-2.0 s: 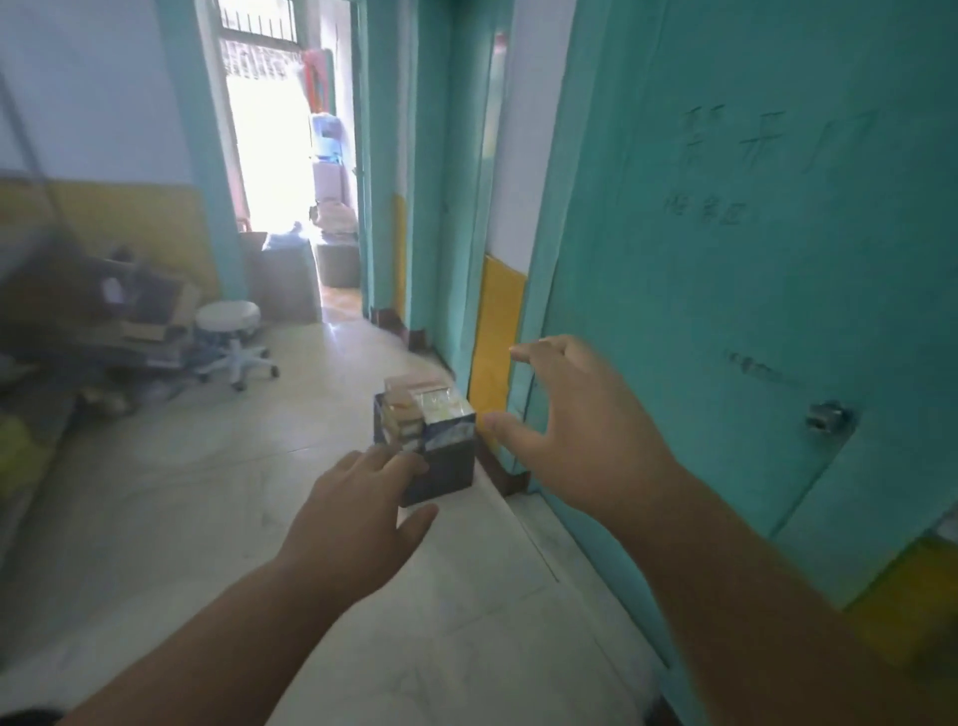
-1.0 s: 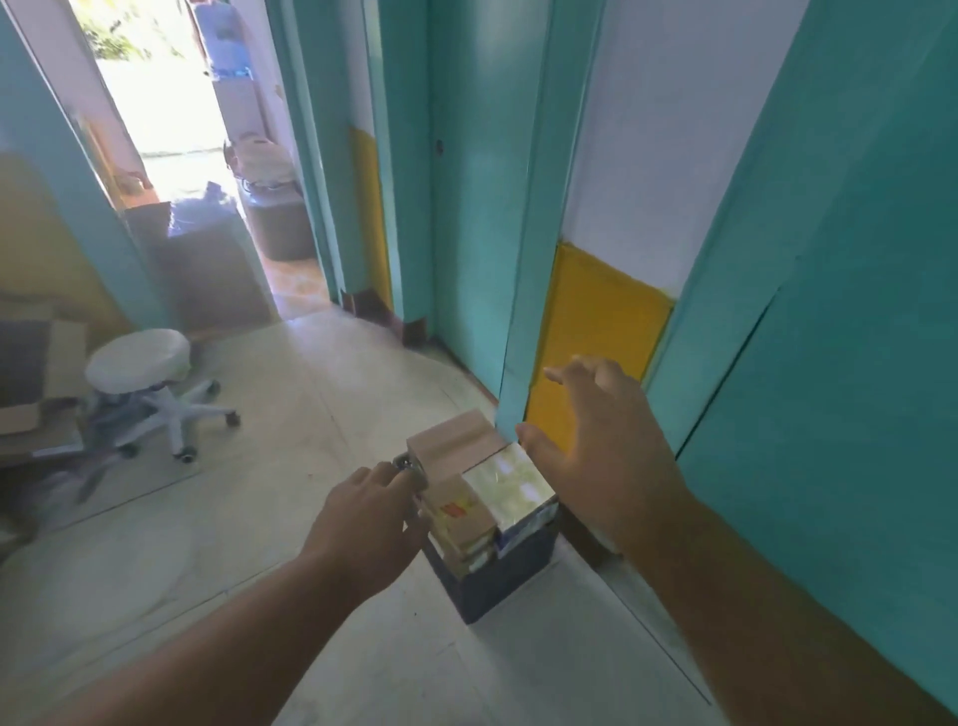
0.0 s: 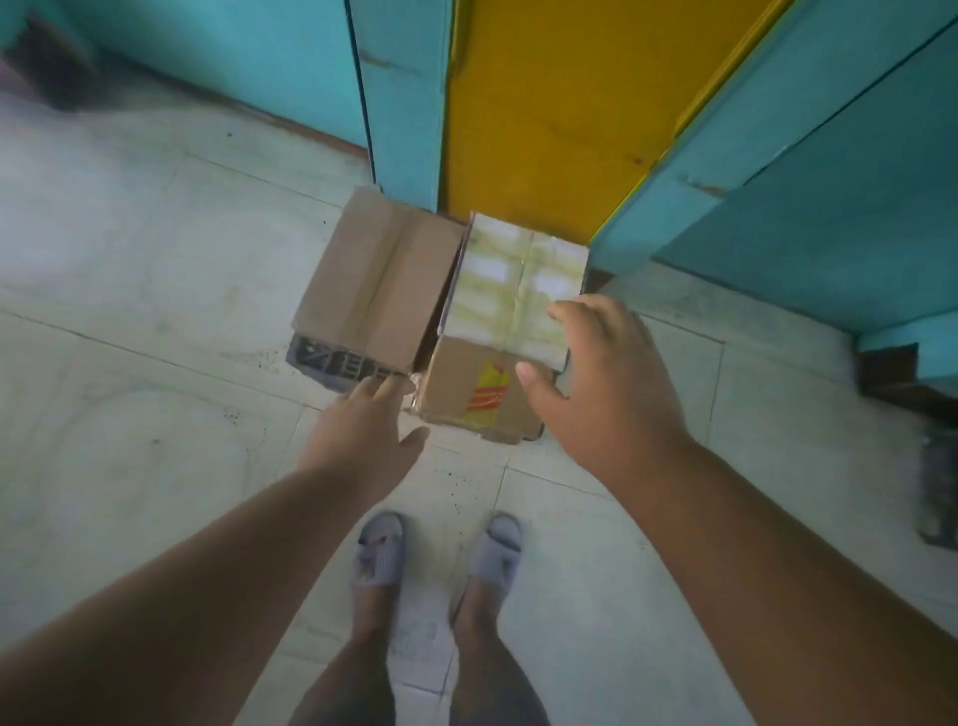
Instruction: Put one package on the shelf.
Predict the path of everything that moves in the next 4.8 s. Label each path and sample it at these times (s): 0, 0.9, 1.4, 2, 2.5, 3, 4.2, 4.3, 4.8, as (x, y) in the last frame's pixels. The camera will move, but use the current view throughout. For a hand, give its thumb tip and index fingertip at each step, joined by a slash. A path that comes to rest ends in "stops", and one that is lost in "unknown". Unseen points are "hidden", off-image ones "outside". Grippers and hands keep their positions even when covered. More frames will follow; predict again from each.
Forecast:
small cardboard box with white label marked 1-7: (479, 389) (491, 380) hidden hidden hidden hidden outside outside outside
left hand: (428, 425)/(411, 382) (379, 351)/(393, 395) unknown
right hand: (525, 360)/(552, 306) (581, 363)/(591, 308) unknown

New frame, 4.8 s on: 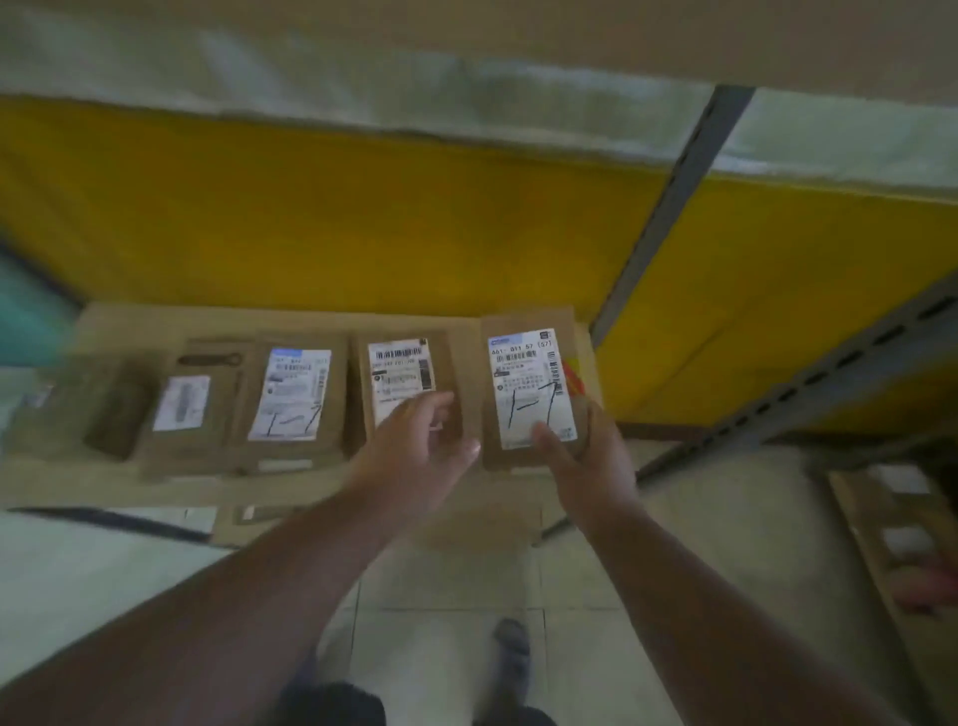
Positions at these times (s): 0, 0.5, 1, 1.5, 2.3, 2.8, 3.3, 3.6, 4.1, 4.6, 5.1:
small cardboard box with white label marked 1-7: (531, 389) (512, 400) stops
left hand: (476, 441)/(450, 390) (479, 495)/(452, 447) outside outside unknown
right hand: (534, 430)/(544, 406) (533, 425)/(556, 406) outside unknown

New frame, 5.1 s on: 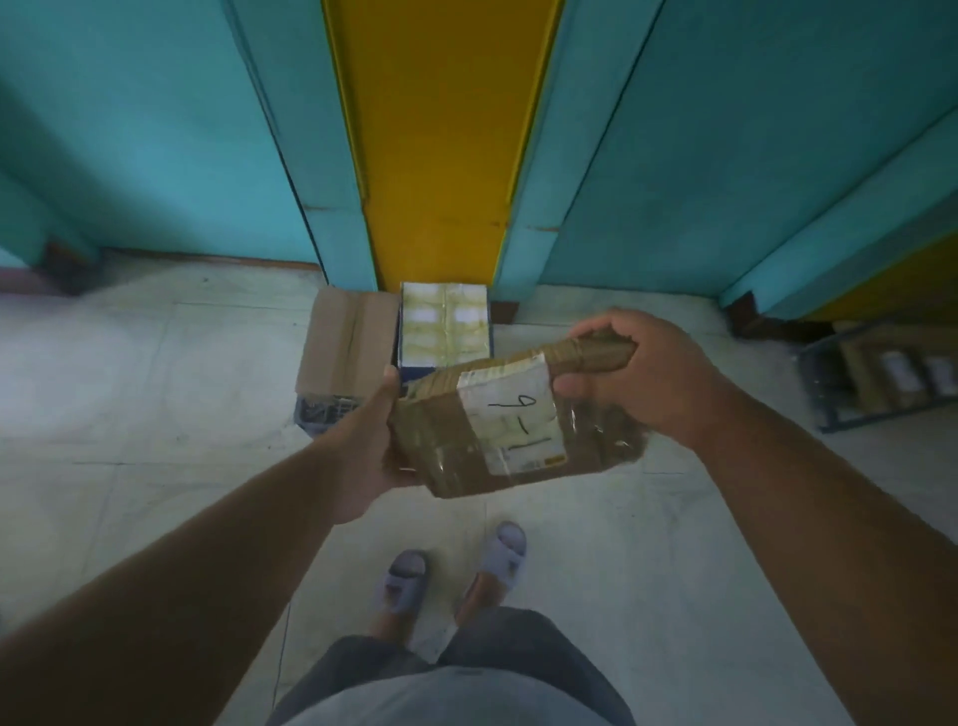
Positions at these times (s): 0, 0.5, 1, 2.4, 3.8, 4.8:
tape-wrapped brown parcel marked 1-6: (516, 419) outside outside outside outside outside
left hand: (396, 364)/(434, 388) outside/(936, 276) outside outside outside outside
right hand: (551, 392)/(565, 343) outside outside outside outside outside

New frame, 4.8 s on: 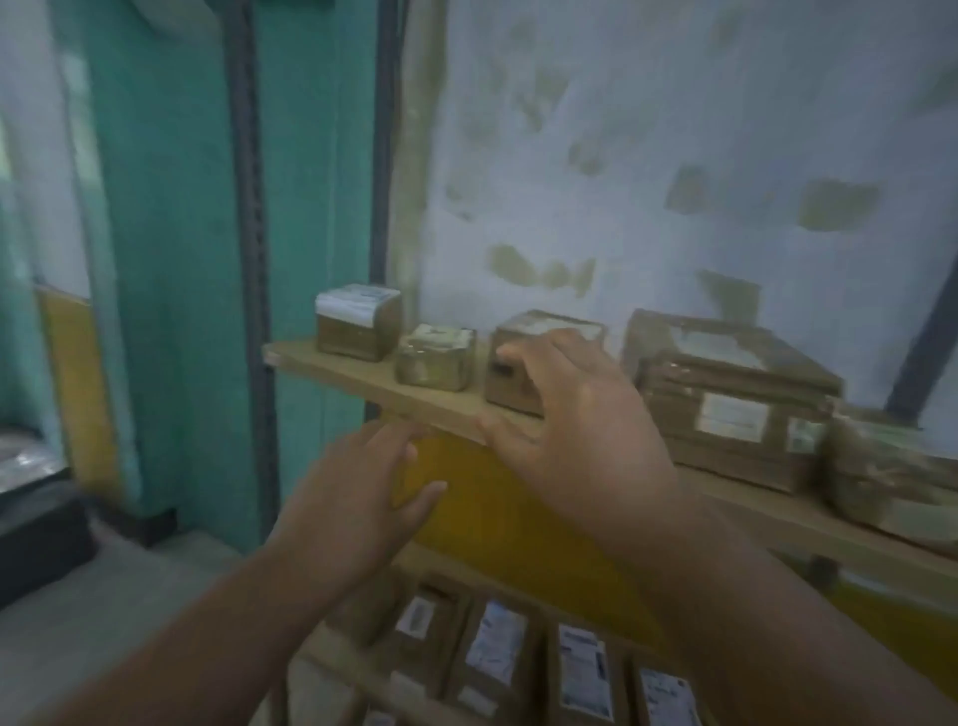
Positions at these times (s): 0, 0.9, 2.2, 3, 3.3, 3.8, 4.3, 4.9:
white and blue box with yellow tape marked 1-8: hidden (18, 487) (18, 487) (18, 487) (18, 480) outside outside outside
left hand: (446, 487)/(433, 439) outside outside outside outside outside outside outside
right hand: (475, 413)/(496, 357) outside outside outside/(33, 450) outside/(35, 466) outside outside outside

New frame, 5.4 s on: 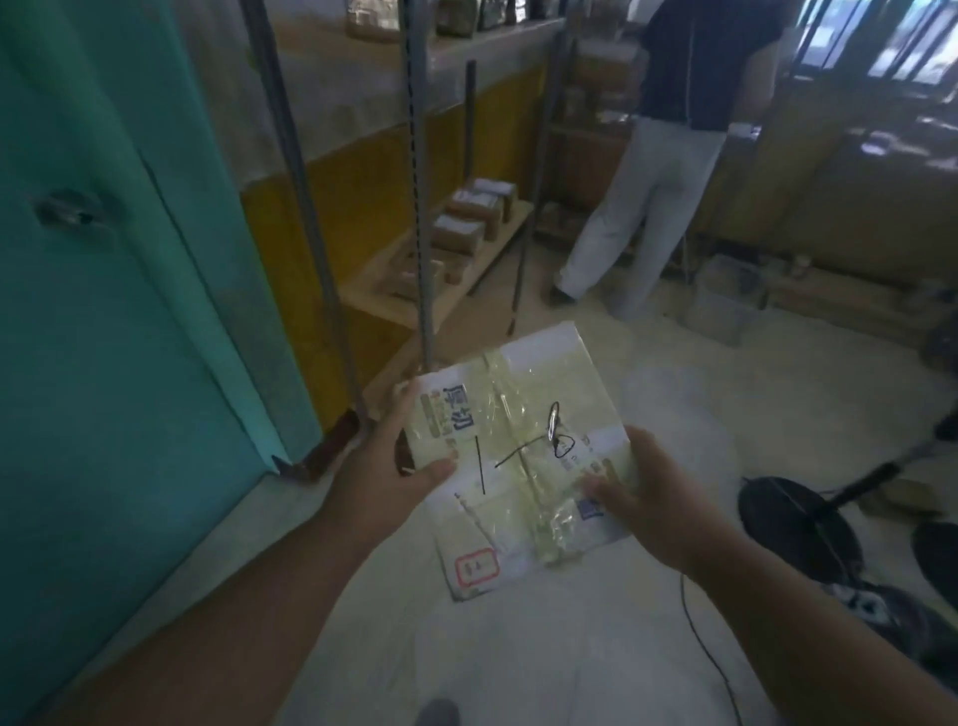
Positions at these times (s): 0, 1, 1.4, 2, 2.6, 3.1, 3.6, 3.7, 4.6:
white and blue box with yellow tape marked 1-8: (519, 458) (568, 269) (530, 305) (464, 322) (454, 326) stops
left hand: (454, 461)/(418, 376) (546, 270)/(535, 246) (518, 311)/(499, 296) (458, 329)/(442, 321) (488, 335)/(476, 331) (556, 373)/(536, 379) (555, 467)/(532, 498) (508, 499)/(481, 537) unknown
right hand: (586, 480)/(600, 433) (601, 254)/(594, 239) (551, 289)/(542, 279) (484, 312)/(476, 304) (489, 314)/(483, 308) (522, 337)/(501, 334) (507, 404)/(451, 403) (468, 441)/(391, 443) unknown

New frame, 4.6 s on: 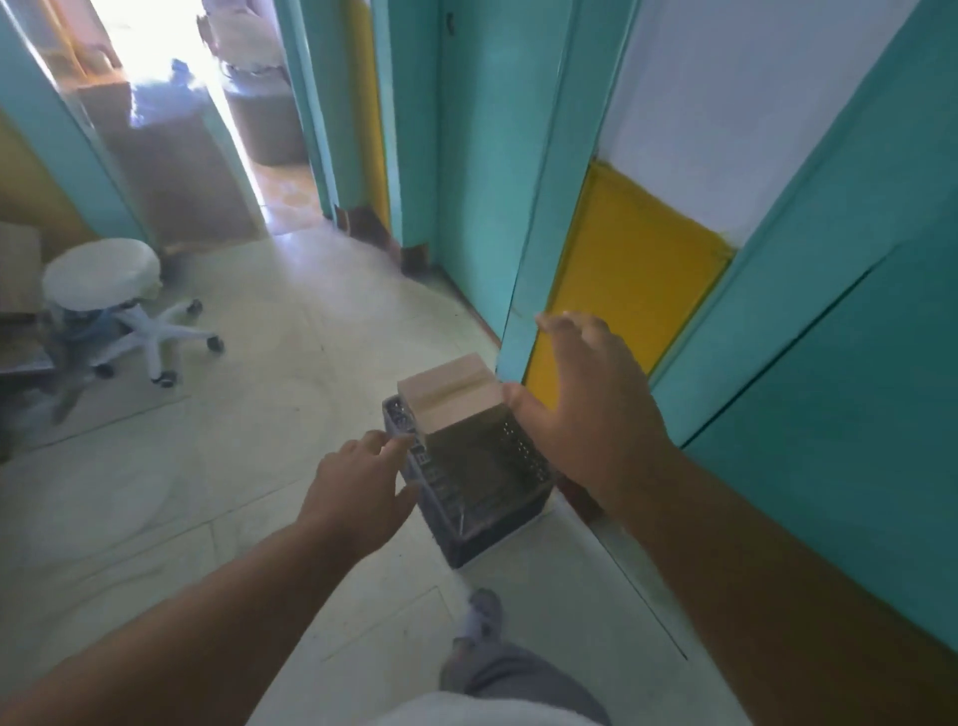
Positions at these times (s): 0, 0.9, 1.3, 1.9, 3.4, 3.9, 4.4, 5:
large brown cardboard box with yellow tape: (454, 398) (454, 398) (455, 398) (443, 370) (490, 468) outside hidden hidden
left hand: (422, 478)/(413, 430) (382, 324)/(396, 315) (406, 385)/(415, 369) (408, 330)/(414, 328) (463, 340)/(490, 329) (689, 668)/(718, 666) unknown
right hand: (507, 383)/(542, 319) (424, 276)/(456, 269) (448, 374)/(475, 368) (445, 331)/(454, 340) (471, 386)/(533, 413) outside unknown

